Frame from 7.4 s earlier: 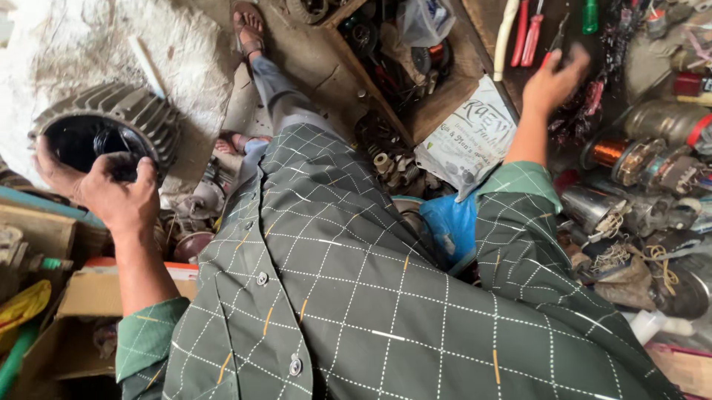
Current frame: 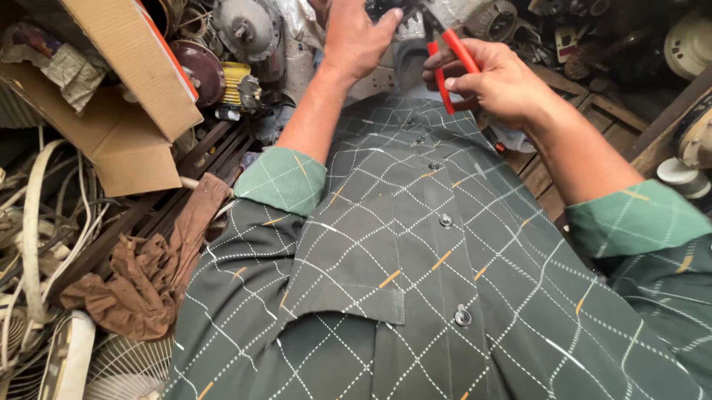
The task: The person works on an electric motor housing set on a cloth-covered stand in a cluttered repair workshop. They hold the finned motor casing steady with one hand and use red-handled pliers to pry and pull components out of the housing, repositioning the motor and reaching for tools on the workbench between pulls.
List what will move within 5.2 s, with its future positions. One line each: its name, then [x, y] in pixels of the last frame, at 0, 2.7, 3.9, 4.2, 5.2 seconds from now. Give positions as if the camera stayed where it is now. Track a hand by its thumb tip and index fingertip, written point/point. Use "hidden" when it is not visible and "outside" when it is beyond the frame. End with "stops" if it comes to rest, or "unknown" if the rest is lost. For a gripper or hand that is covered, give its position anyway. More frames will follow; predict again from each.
finned motor housing: [389, 11] [383, 35] [340, 3] outside outside
red-handled pliers: [443, 47] hidden outside [411, 40] outside
left hand: [399, 9]/outside [396, 27]/[382, 21] [348, 23]/[335, 12] [354, 17]/outside outside

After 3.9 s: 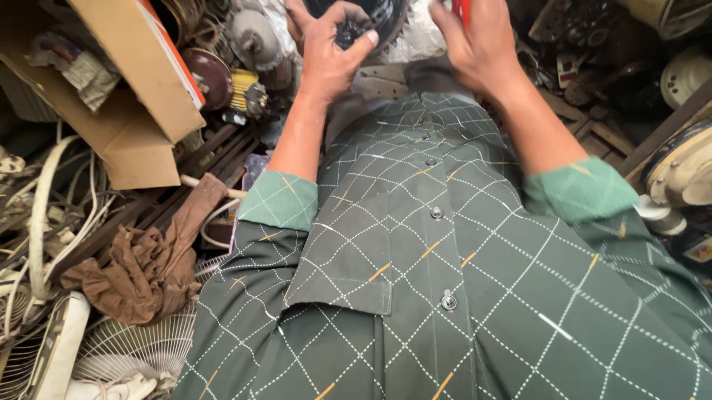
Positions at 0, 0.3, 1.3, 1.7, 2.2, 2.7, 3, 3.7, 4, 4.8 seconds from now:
finned motor housing: [362, 17] outside outside outside outside outside outside outside outside outside
red-handled pliers: [461, 9] [426, 53] [406, 5] [407, 14] [399, 25] outside outside outside outside outside
left hand: [368, 35]/[357, 24] [374, 29]/[367, 12] outside outside outside outside outside outside outside [380, 10]/outside
right hand: [438, 10]/outside [428, 83]/[419, 70] [402, 20]/[398, 25] [392, 18]/[394, 38] [388, 43]/[385, 15] [369, 1]/outside outside outside outside [388, 1]/outside

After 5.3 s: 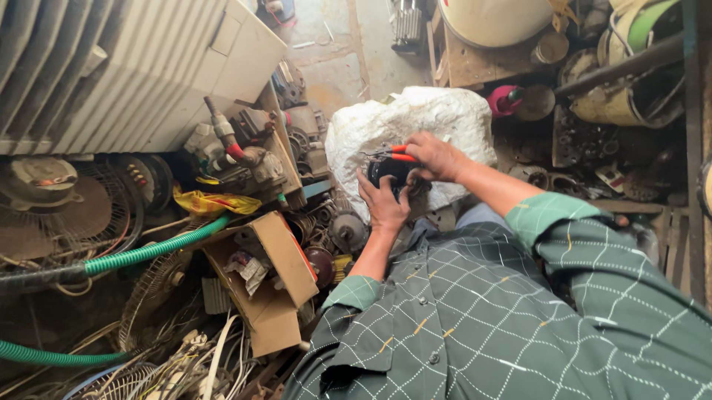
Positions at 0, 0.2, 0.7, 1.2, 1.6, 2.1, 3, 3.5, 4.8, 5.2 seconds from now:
finned motor housing: [390, 171] [391, 172] [394, 168] [398, 168] [400, 168] [398, 168] [400, 169] [400, 169] [411, 167] [411, 164]
red-handled pliers: [396, 152] [395, 148] [431, 130] [437, 132] [441, 133] [440, 134] [444, 137] [442, 136] [483, 173] [484, 170]
left hand: [406, 189]/[390, 175] [400, 183]/[388, 173] [402, 173]/[398, 170] [407, 175]/[399, 173] [416, 180]/[404, 175] [418, 182]/[406, 177] [411, 170]/[406, 177] [408, 167]/[404, 173] [415, 168]/[415, 177] [413, 166]/[408, 169]
right hand: [412, 180]/[400, 153] [403, 172]/[401, 146] [399, 168]/[429, 144] [406, 167]/[434, 153] [416, 172]/[439, 160] [419, 174]/[437, 159] [415, 178]/[440, 160] [417, 178]/[438, 159] [474, 191]/[471, 190] [477, 188]/[485, 192]

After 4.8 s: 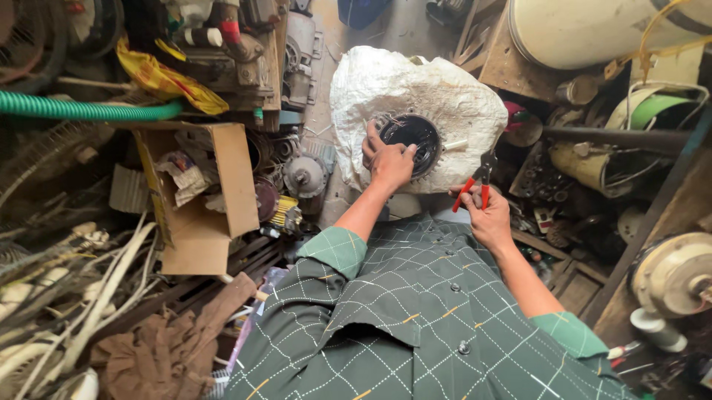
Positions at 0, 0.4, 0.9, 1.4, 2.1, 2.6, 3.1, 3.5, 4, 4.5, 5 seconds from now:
finned motor housing: [409, 144] [412, 141] [412, 141] [409, 140] [406, 143] [404, 144] [397, 148] [397, 147] [390, 143] stops
red-handled pliers: [479, 181] [482, 179] [472, 181] [461, 187] [428, 189] [426, 183] [419, 181] [422, 177] [421, 178] [413, 178] [413, 179]
left hand: [415, 147]/[408, 155] [414, 144]/[406, 145] [423, 151]/[411, 150] [420, 156]/[411, 148] [408, 175]/[401, 158] [399, 175]/[399, 162] [397, 162]/[394, 158] [396, 155]/[394, 154] [393, 149]/[387, 146] [383, 143]/[379, 147] [387, 146]/[380, 152]
right hand: [464, 194]/[460, 192] [467, 192]/[473, 199] [463, 203]/[463, 201] [451, 205]/[451, 198] [427, 201]/[419, 195] [421, 190]/[419, 195] [416, 197]/[420, 190] [420, 184]/[418, 193] [416, 184]/[419, 196] [412, 179]/[411, 194] [410, 180]/[408, 195]

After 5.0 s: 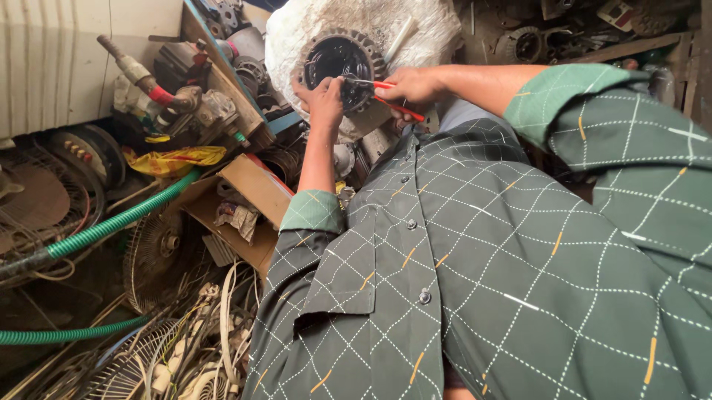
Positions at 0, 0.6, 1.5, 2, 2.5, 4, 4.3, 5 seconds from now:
red-handled pliers: [378, 88] [384, 82] [388, 84] [418, 56] [434, 68] [419, 36] [424, 41] [426, 80]
left hand: [340, 77]/[342, 86] [345, 77]/[346, 79] [352, 80]/[352, 86] [357, 72]/[353, 70] [360, 69]/[348, 74] [383, 75]/[367, 79] [379, 73]/[358, 82] [369, 75]/[360, 79]
right hand: [374, 91]/[387, 105] [385, 83]/[393, 100] [388, 92]/[398, 105] [411, 79]/[421, 82] [425, 91]/[434, 96] [424, 70]/[425, 57] [422, 78]/[429, 58] [424, 113]/[433, 96]

